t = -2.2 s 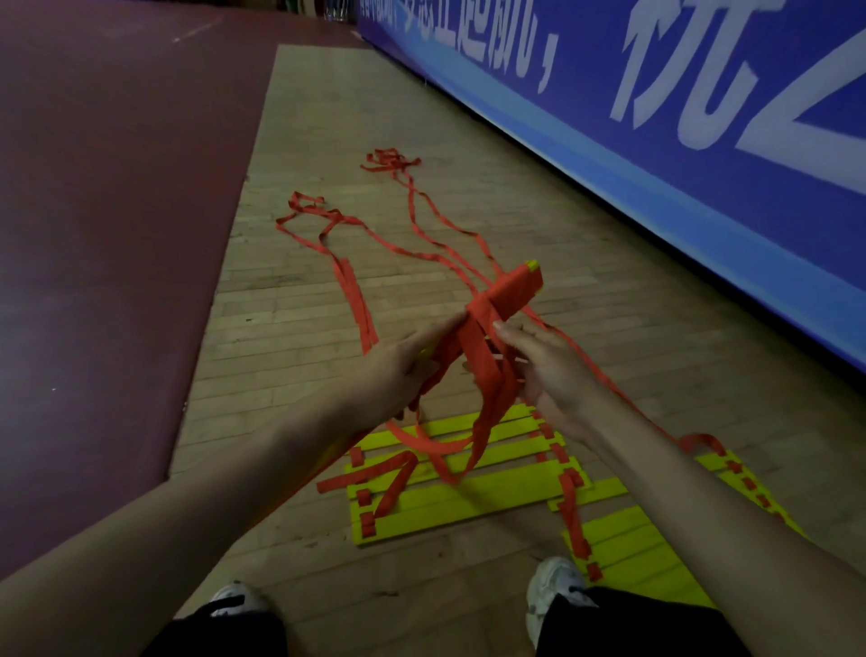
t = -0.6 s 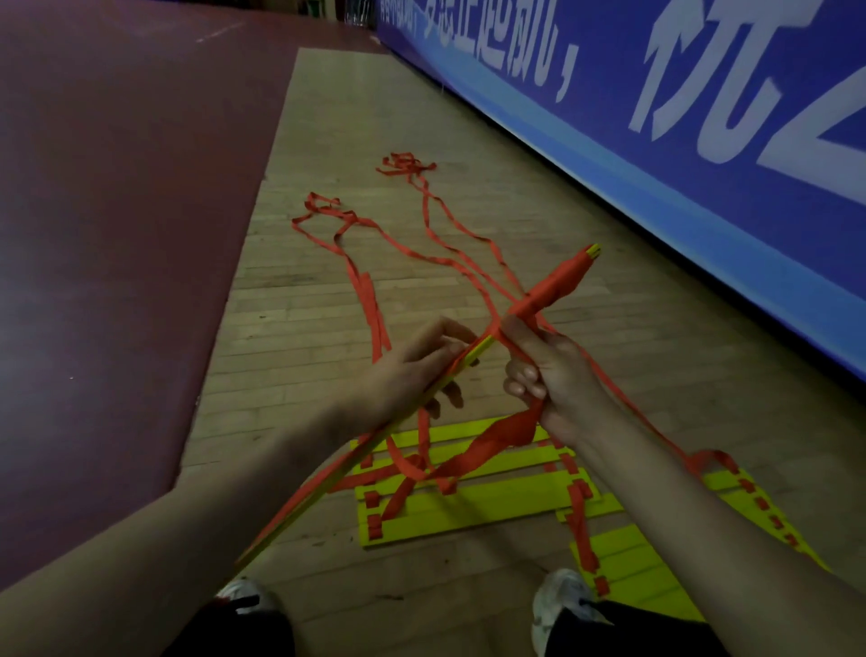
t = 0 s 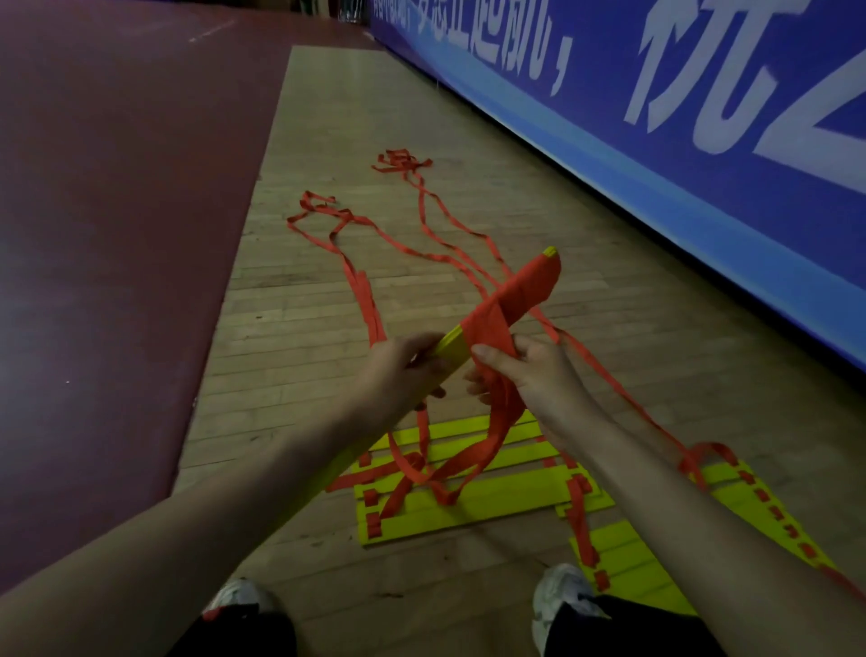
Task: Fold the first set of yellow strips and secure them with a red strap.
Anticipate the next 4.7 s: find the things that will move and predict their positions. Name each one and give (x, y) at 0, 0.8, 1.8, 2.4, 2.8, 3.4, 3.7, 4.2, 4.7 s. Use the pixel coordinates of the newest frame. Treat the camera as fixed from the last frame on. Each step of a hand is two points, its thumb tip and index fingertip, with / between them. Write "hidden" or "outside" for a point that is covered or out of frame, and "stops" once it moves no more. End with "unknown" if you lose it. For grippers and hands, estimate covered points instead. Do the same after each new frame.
bundle of yellow strips with red strap: (426, 373) (423, 377) (425, 381) (438, 386) (444, 378) (423, 366) (419, 364) (428, 357) (439, 361)
left hand: (445, 357)/(457, 341) (447, 350)/(438, 346) (452, 361)/(462, 361) (489, 361)/(473, 372) (468, 380)/(488, 331) (453, 365)/(463, 323) (441, 364)/(452, 320) (443, 350)/(460, 309) (452, 348)/(462, 333)
right hand: (473, 347)/(473, 355) (484, 350)/(479, 319) (487, 327)/(502, 347) (497, 319)/(505, 337) (499, 317)/(513, 335) (499, 311)/(499, 339) (482, 336)/(489, 339) (484, 325)/(478, 343) (495, 321)/(498, 319)

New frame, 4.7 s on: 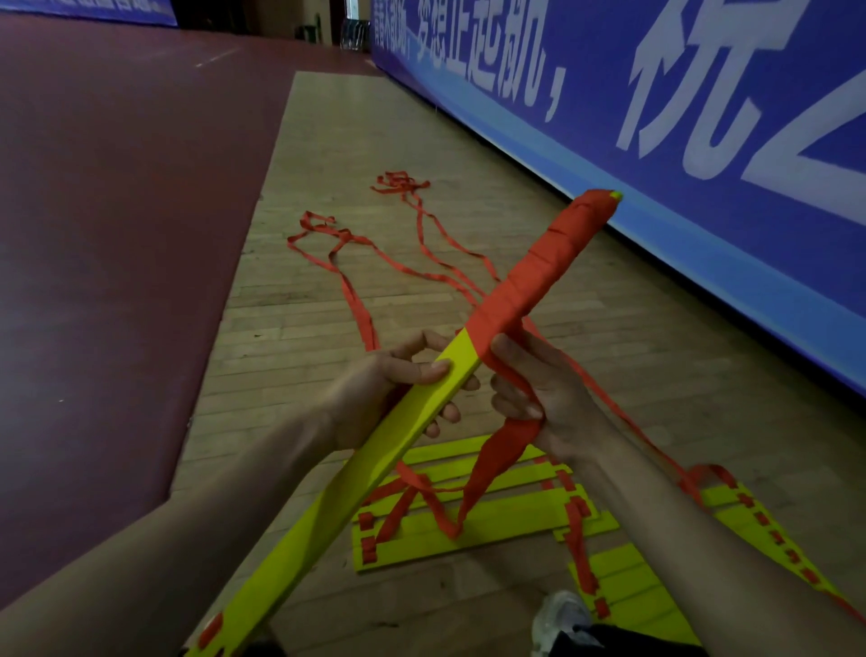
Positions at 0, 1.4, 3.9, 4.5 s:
bundle of yellow strips with red strap: (436, 386) (445, 383) (477, 373) (466, 363)
left hand: (449, 373)/(459, 358) (451, 379)/(480, 373) (494, 409)/(475, 399) (462, 381)/(458, 370)
right hand: (491, 346)/(494, 345) (489, 357)/(474, 333) (497, 333)/(505, 338) (494, 336)/(496, 345)

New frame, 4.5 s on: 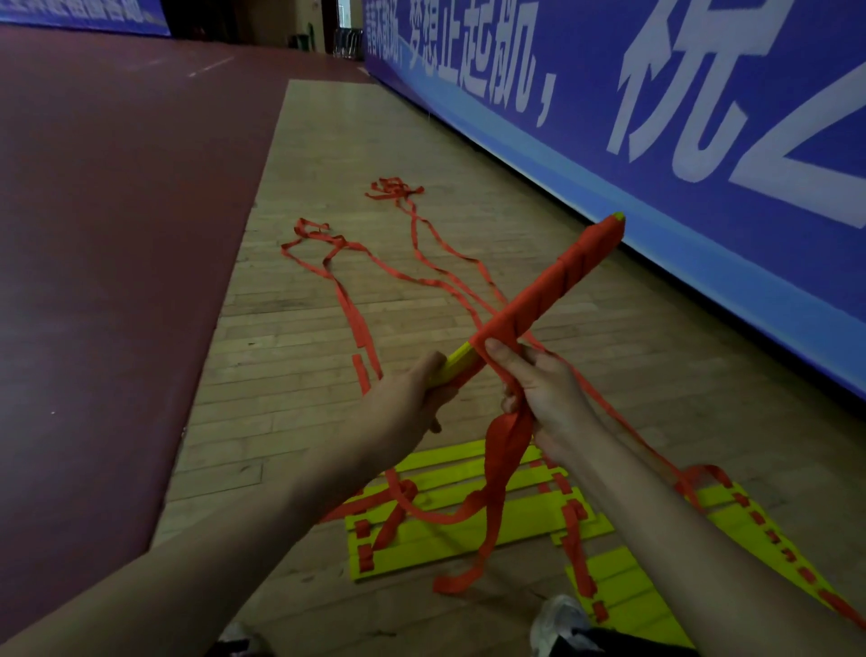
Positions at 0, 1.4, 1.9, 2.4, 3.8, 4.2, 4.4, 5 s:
bundle of yellow strips with red strap: (457, 368) (421, 357) (465, 364) (470, 366) (467, 349) (471, 364) (477, 367) (452, 346)
left hand: (453, 386)/(449, 375) (427, 360)/(437, 358) unknown
right hand: (484, 342)/(487, 351) (481, 341)/(480, 353) (494, 350)/(471, 332) (494, 337)/(499, 341) (480, 341)/(486, 350) (483, 338)/(489, 347) (491, 335)/(499, 351) (476, 351)/(488, 361)

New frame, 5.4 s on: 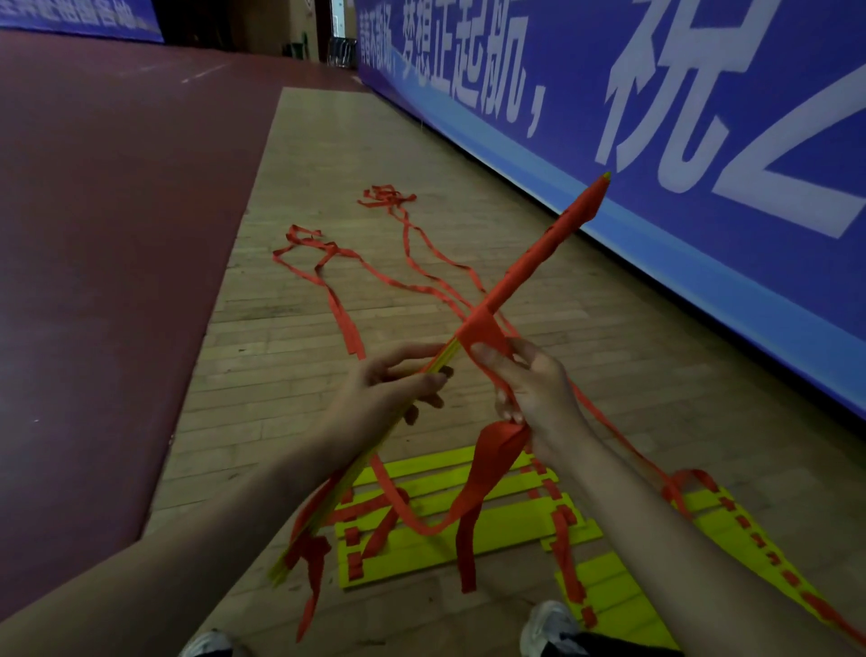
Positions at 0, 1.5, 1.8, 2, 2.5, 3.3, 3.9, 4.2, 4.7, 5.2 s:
bundle of yellow strips with red strap: (453, 348) (451, 341) (458, 338) (471, 336) (482, 351) (459, 336) (484, 345) (500, 350) (486, 340) (490, 327)
left hand: (441, 382)/(451, 352) (435, 400)/(434, 343) (430, 406)/(445, 362) (431, 407)/(450, 378) (466, 429)/(466, 404) (436, 397)/(444, 347) (441, 407)/(469, 368) (457, 428)/(445, 374) (442, 421)/(435, 376) (439, 431)/(461, 395)
right hand: (474, 344)/(479, 344) (469, 347)/(479, 356) (468, 343)/(475, 341) (467, 345)/(470, 335) (471, 346)/(481, 346) (466, 338)/(470, 336) (469, 342)/(479, 344) (479, 341)/(493, 354) (477, 340)/(488, 349) (467, 337)/(475, 337)

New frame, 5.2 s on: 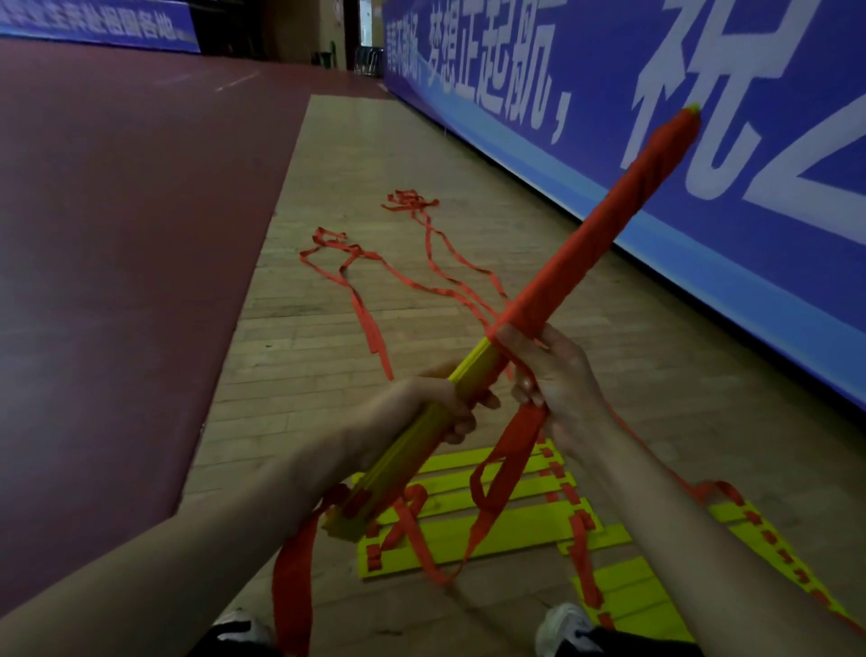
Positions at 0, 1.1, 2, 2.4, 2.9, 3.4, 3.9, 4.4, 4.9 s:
bundle of yellow strips with red strap: (518, 322) (510, 324) (542, 304) (541, 320) (537, 316) (506, 298) (531, 289) (554, 303) (555, 313)
left hand: (468, 418)/(488, 386) (465, 395)/(485, 344) (462, 390)/(482, 356) (470, 380)/(488, 352) (464, 402)/(466, 342) (465, 392)/(448, 352) (464, 413)/(483, 377) (475, 381)/(487, 393) (457, 406)/(487, 345)
right hand: (496, 331)/(502, 331) (510, 335)/(518, 346) (510, 329)/(503, 333) (514, 325)/(515, 335) (503, 331)/(507, 343) (497, 332)/(500, 357) (500, 334)/(492, 333) (512, 330)/(517, 334) (526, 323)/(527, 346)

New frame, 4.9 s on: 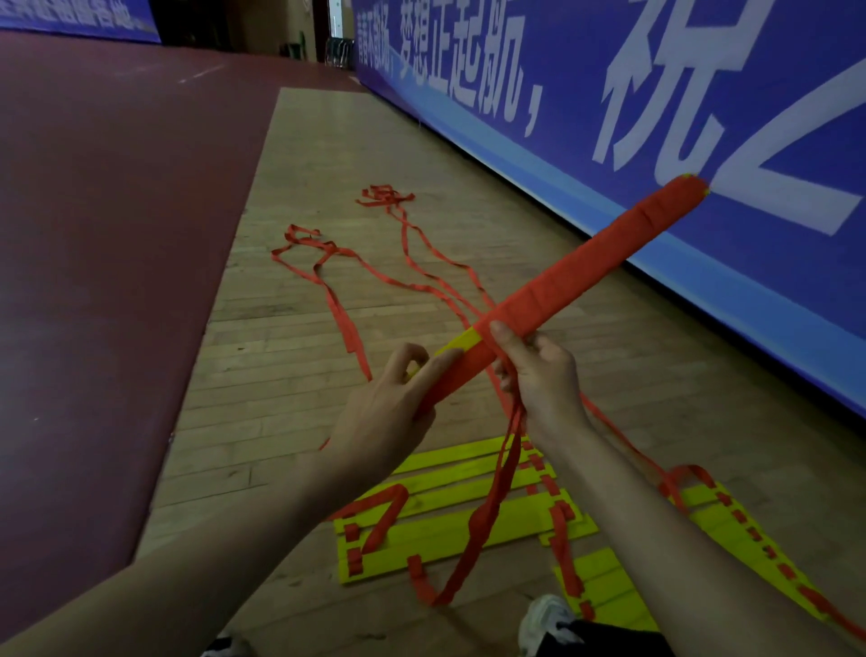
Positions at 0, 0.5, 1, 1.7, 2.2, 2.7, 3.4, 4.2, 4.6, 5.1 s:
bundle of yellow strips with red strap: (525, 309) (497, 290) (522, 286) (540, 288) (495, 280) (534, 252) (552, 270) (548, 292) (537, 300) (520, 312)
left hand: (429, 406)/(458, 344) (417, 395)/(442, 328) (452, 403)/(466, 350) (468, 401)/(449, 337) (441, 388)/(432, 349) (451, 400)/(461, 362) (451, 367)/(460, 374) (410, 398)/(405, 380) (393, 384)/(419, 384) (427, 370)/(430, 324)
right hand: (496, 319)/(498, 343) (475, 343)/(480, 353) (483, 328)/(477, 333) (484, 321)/(493, 336) (464, 341)/(471, 334) (470, 337)/(467, 329) (477, 329)/(487, 320) (486, 341)/(496, 336) (480, 344)/(491, 336) (473, 345)/(480, 341)

